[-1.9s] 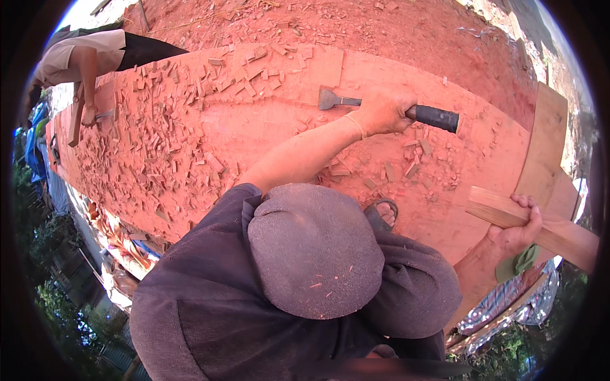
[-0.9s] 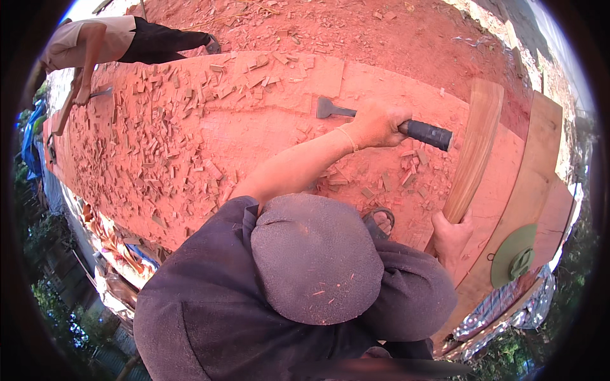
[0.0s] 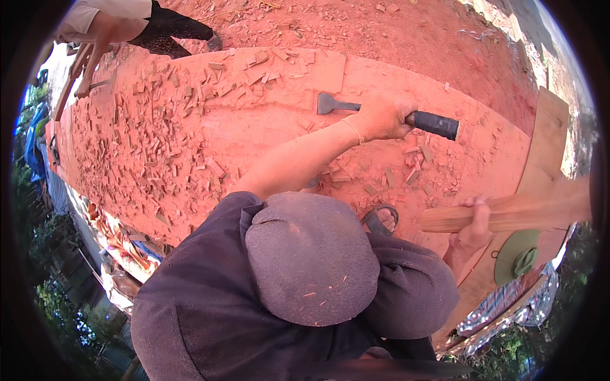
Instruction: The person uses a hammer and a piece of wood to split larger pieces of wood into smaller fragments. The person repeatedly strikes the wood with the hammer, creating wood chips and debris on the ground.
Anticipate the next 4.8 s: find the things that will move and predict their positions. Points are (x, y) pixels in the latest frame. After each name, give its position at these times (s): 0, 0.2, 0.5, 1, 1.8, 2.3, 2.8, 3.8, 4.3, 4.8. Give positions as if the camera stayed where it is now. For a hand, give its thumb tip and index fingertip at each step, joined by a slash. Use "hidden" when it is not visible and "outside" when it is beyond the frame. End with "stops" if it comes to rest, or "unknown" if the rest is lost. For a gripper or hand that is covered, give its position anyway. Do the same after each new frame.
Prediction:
wide metal chisel with black-taped handle: (389, 114) (384, 113) (383, 116) (382, 116) (367, 114) (366, 105) (359, 107) (355, 99) (350, 94) (347, 92)
long wooden club used as a mallet: (510, 212) (486, 177) (525, 225) (528, 240) (483, 176) (448, 148) (432, 147) (515, 199) (540, 213) (516, 187)
left hand: (412, 124)/(404, 118) (408, 120)/(399, 115) (405, 123)/(398, 118) (400, 121)/(395, 116) (386, 117)/(378, 111) (385, 111)/(377, 105) (380, 114)/(373, 108) (376, 101)/(367, 99) (371, 101)/(361, 98) (370, 92)/(359, 92)
right hand: (483, 199)/(492, 193) (451, 219)/(457, 213) (513, 202)/(520, 196) (510, 209)/(511, 206) (449, 208)/(455, 202) (424, 194)/(433, 187) (417, 192)/(425, 186) (490, 178)/(496, 171) (529, 192)/(534, 183) (490, 176)/(492, 170)

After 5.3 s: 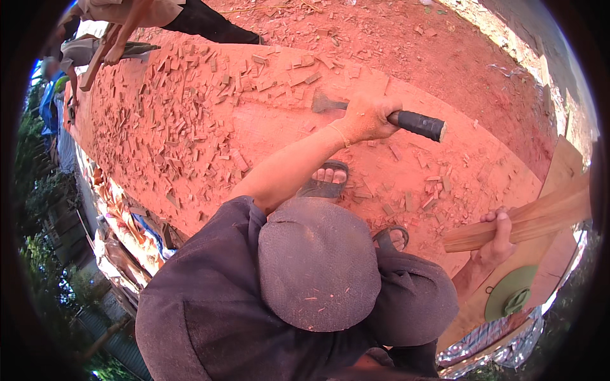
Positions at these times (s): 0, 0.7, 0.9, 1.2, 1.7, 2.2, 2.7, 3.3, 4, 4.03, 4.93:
wide metal chisel with black-taped handle: (379, 114) (376, 121) (376, 121) (371, 123) (367, 124) (369, 111) (366, 106) (359, 111) (356, 112) (356, 112) (350, 108)
long wooden club used as a mallet: (524, 221) (541, 241) (487, 154) (525, 232) (517, 209) (466, 163) (449, 153) (478, 169) (486, 158) (510, 173) (428, 123)
left hand: (401, 120)/(391, 116) (392, 129)/(383, 124) (392, 129)/(384, 123) (390, 130)/(382, 124) (385, 132)/(378, 127) (387, 117)/(380, 113) (384, 111)/(375, 107) (377, 124)/(372, 116) (374, 120)/(365, 114) (373, 120)/(365, 114) (365, 118)/(356, 110)
right hand: (498, 214)/(502, 210) (538, 221)/(543, 213) (453, 190)/(460, 184) (507, 218)/(514, 210) (475, 215)/(481, 211) (438, 199)/(445, 191) (430, 189)/(437, 185) (440, 204)/(447, 198) (442, 198)/(453, 189) (459, 203)/(469, 193) (427, 177)/(439, 168)

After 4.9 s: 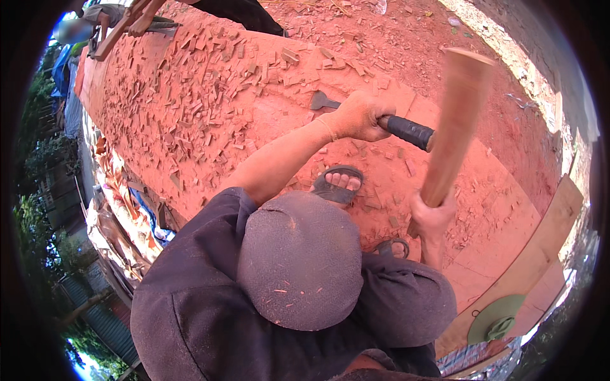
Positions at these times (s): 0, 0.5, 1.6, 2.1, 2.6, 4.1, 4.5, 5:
wide metal chisel with black-taped handle: (375, 118) (374, 118) (440, 186) (464, 151) (460, 150) (467, 139) (463, 135) (464, 132)
long wooden club used as a mallet: (448, 145) (474, 163) (486, 269) (507, 308) (526, 272) (532, 319) (522, 234) (523, 205)
left hand: (388, 130)/(380, 120) (387, 130)/(378, 124) (445, 203)/(446, 195) (477, 162)/(482, 158) (472, 159)/(472, 156) (480, 154)/(477, 149) (476, 150)/(472, 143) (475, 144)/(472, 139)
right hand: (439, 197)/(451, 189) (447, 196)/(456, 191) (451, 268)/(454, 268) (508, 295)/(507, 291) (518, 257)/(518, 254) (545, 317)/(548, 306) (498, 246)/(502, 242) (503, 222)/(505, 220)

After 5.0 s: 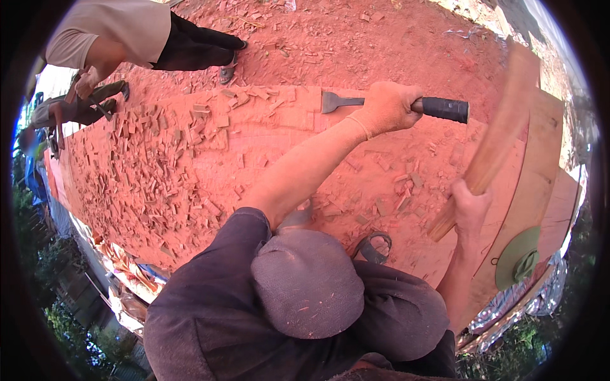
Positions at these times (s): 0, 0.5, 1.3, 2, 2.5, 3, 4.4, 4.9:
wide metal chisel with black-taped handle: (396, 103) (398, 101) (389, 108) (384, 119) (389, 124) (382, 125) stops
long wooden club used as a mallet: (491, 152) (540, 208) (500, 159) (498, 192) (466, 174) (460, 180) (542, 219) (472, 152)
left hand: (412, 109)/(407, 106) (420, 108)/(413, 104) (408, 113)/(405, 108) (409, 125)/(402, 122) (409, 127)/(402, 125) (404, 133)/(397, 131) (400, 129)/(393, 124) (404, 126)/(400, 122)
right hand: (474, 180)/(477, 176) (524, 185)/(523, 183) (480, 200)/(484, 193) (472, 216)/(475, 211) (457, 214)/(463, 208) (457, 211)/(460, 209) (558, 205)/(554, 196) (462, 210)/(470, 199)

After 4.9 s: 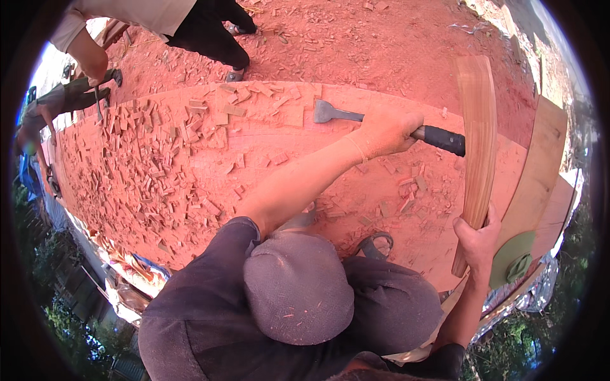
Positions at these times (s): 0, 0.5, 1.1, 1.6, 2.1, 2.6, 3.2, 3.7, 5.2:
wide metal chisel with black-taped handle: (392, 126) (383, 129) (401, 106) (396, 104) (393, 96) (382, 138) (381, 124) (373, 129) (385, 105)
long wooden club used as a mallet: (479, 164) (460, 190) (521, 216) (535, 212) (530, 193) (516, 214) (495, 204) (478, 198) (528, 252)
left hand: (414, 132)/(411, 127) (404, 134)/(399, 131) (423, 114)/(417, 110) (416, 111)/(410, 107) (417, 99)/(412, 95) (402, 145)/(398, 140) (402, 127)/(399, 123) (393, 132)/(389, 130) (407, 117)/(401, 112)
right hand: (465, 220)/(473, 209) (436, 220)/(442, 214) (507, 203)/(505, 199) (529, 191)/(526, 183) (501, 183)/(500, 182) (490, 236)/(491, 231) (464, 236)/(469, 229) (449, 227)/(453, 222) (505, 249)/(503, 246)

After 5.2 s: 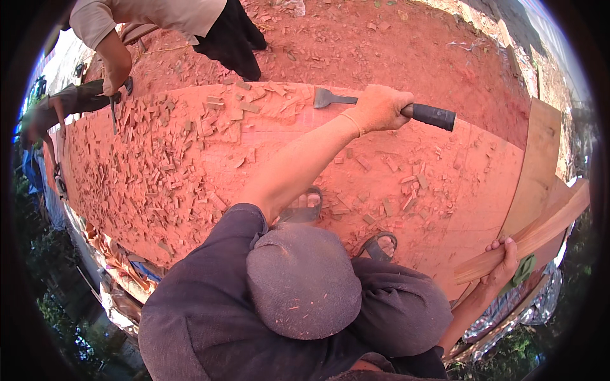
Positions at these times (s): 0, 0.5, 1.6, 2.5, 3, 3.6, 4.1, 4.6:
wide metal chisel with black-taped handle: (386, 106) (378, 101) (377, 115) (369, 108) (370, 137) (366, 123) (360, 131) (370, 96)
long wooden club used as a mallet: (532, 238) (472, 168) (493, 146) (541, 210) (513, 200) (446, 174) (443, 184) (525, 204)
left hand: (407, 116)/(401, 111) (398, 106)/(391, 102) (393, 119)/(388, 114) (389, 111)/(381, 108) (384, 142)/(375, 138) (385, 128)/(377, 124) (378, 138)/(373, 134) (389, 103)/(382, 99)
right hand: (509, 238)/(507, 237) (453, 199)/(456, 196) (462, 179)/(466, 174) (536, 184)/(535, 177) (478, 224)/(483, 219) (428, 218)/(434, 210) (425, 221)/(430, 213) (499, 201)/(496, 197)

